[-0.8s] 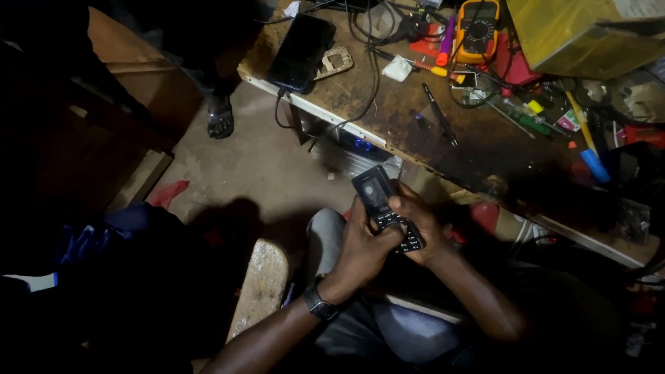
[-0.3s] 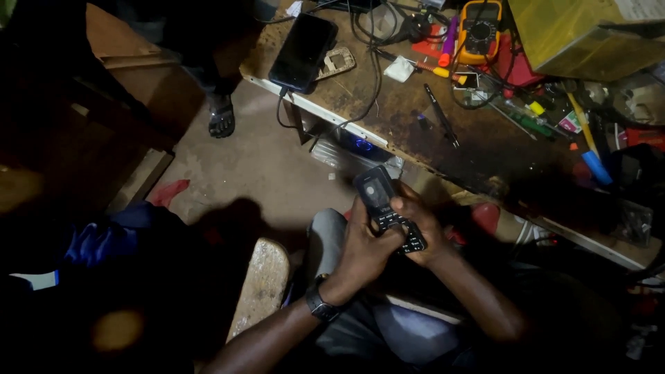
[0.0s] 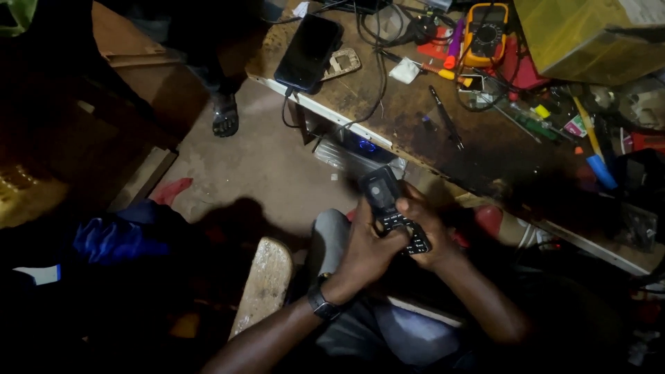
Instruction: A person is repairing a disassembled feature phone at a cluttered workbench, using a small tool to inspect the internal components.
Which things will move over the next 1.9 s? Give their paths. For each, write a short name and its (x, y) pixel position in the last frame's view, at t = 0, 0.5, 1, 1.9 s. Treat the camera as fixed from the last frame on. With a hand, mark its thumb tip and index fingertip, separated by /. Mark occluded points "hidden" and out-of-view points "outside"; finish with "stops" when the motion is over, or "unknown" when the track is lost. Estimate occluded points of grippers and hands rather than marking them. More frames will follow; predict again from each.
left hand: (408, 226)/(396, 205) (412, 224)/(398, 199) (401, 230)/(391, 192) (402, 230)/(392, 188)
right hand: (398, 202)/(379, 188) (403, 201)/(385, 194) (403, 198)/(382, 184) (398, 206)/(389, 203)

